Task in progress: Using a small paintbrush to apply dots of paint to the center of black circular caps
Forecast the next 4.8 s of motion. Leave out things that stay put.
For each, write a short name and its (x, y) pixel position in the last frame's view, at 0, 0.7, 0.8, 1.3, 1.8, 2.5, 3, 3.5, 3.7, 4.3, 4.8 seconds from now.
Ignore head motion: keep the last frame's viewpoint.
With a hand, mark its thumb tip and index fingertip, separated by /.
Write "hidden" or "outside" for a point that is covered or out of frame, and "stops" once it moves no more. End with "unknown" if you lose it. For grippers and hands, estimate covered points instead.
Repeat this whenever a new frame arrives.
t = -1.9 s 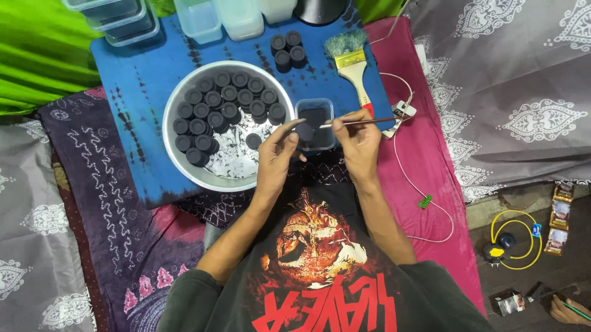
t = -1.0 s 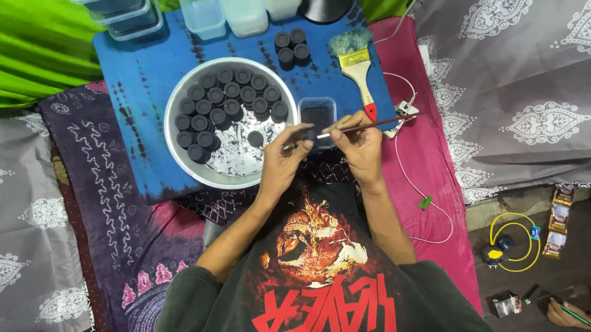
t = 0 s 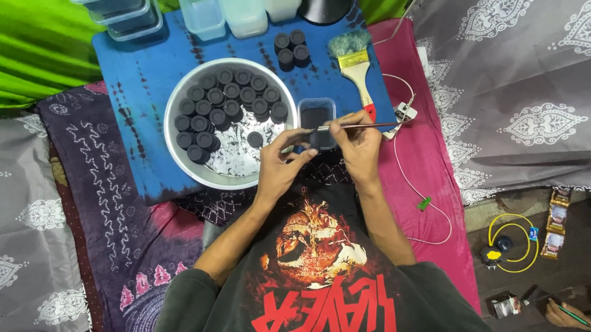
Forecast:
thin red-handled paintbrush: (364, 125) (372, 126) (362, 126) (355, 135) (412, 140) (354, 177) (378, 168) (372, 172) (378, 170) (387, 135) (383, 102)
black circular cap: (312, 139) (310, 138) (311, 139) hidden hidden hidden hidden hidden (339, 186) (324, 139) (320, 112)
left hand: (318, 150)/(309, 130) (314, 148)/(305, 129) (315, 148)/(306, 129) (313, 135)/(311, 124) (320, 153)/(318, 145) (334, 173)/(339, 170) (326, 193)/(336, 185) (330, 192)/(337, 181) (336, 194)/(345, 174) (327, 146)/(328, 131) (322, 117)/(322, 100)
right hand: (331, 122)/(340, 127) (333, 119)/(342, 124) (333, 127)/(342, 129) (331, 119)/(332, 128) (399, 130)/(398, 138) (335, 182)/(341, 190) (362, 168)/(361, 174) (352, 177)/(354, 182) (356, 177)/(357, 181) (359, 135)/(361, 139) (342, 109)/(345, 110)

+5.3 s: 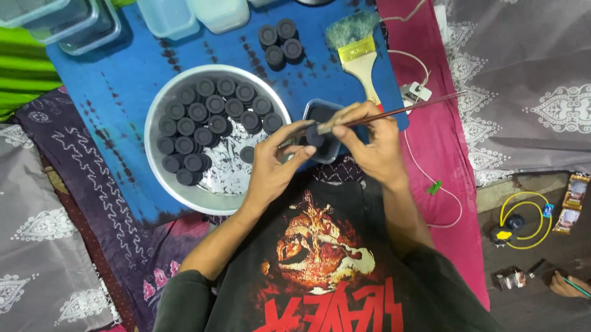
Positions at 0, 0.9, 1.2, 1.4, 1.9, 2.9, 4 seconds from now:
thin red-handled paintbrush: (388, 113) (382, 122) (389, 116) (378, 123) (382, 126) (395, 132) (387, 142)
black circular cap: (314, 136) (313, 143) (314, 144) (314, 147) (313, 147) (318, 146) (312, 153)
left hand: (317, 148)/(313, 121) (317, 154)/(312, 130) (317, 155)/(313, 132) (319, 157)/(314, 132) (319, 158)/(313, 133) (320, 157)/(316, 134) (314, 162)/(307, 139)
right hand: (330, 126)/(338, 124) (331, 135)/(339, 132) (343, 117)/(346, 119) (339, 127)/(344, 130) (334, 129)/(338, 130) (347, 131)/(349, 132) (339, 150)/(344, 148)

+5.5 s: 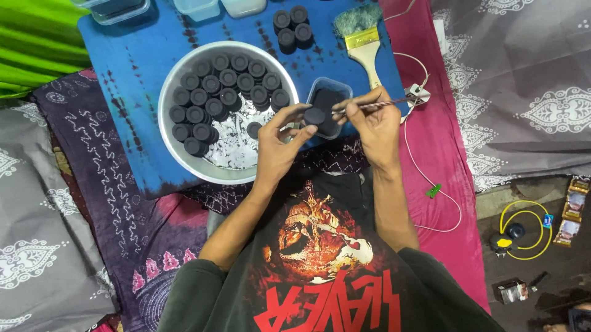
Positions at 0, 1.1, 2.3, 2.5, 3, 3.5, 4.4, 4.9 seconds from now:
thin red-handled paintbrush: (371, 106) (379, 99) (384, 97) (383, 99) (385, 101) (381, 103) stops
left hand: (318, 126)/(308, 104) (324, 128)/(313, 104) (323, 131)/(315, 115) (322, 131)/(314, 114) (323, 133)/(314, 116) (320, 132)/(306, 110) (320, 132)/(312, 112) (319, 131)/(311, 110)
right hand: (348, 104)/(354, 103) (332, 108)/(341, 107) (337, 99)/(345, 100) (336, 98)/(345, 99) (334, 103)/(344, 104) (331, 104)/(340, 106) (330, 112)/(340, 110) (334, 107)/(342, 107)

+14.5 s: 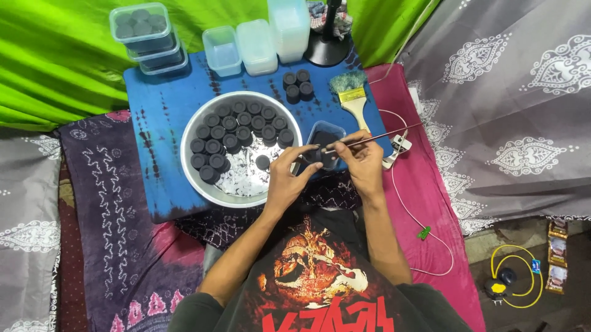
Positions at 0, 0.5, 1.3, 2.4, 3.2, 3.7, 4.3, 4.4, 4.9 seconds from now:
thin red-handled paintbrush: (371, 138) (371, 140) (372, 140) (369, 141) (366, 141) (366, 142) (342, 125) (335, 126) (330, 122)
black circular cap: (316, 155) (316, 155) (316, 155) (313, 152) (313, 152) (312, 153) (304, 141) stops
left hand: (321, 164)/(316, 147) (322, 163)/(316, 146) (322, 163)/(316, 146) (321, 160)/(310, 145) (322, 161)/(309, 144) (321, 160)/(309, 146) (304, 145)/(302, 132) (303, 143)/(303, 131) (313, 150)/(300, 134)
right hand: (332, 142)/(338, 141) (330, 144)/(337, 142) (330, 145)/(336, 143) (328, 147)/(335, 144) (330, 147)/(336, 146) (328, 145)/(334, 144) (337, 142)/(341, 127) (338, 141)/(337, 127) (333, 132)/(327, 118)

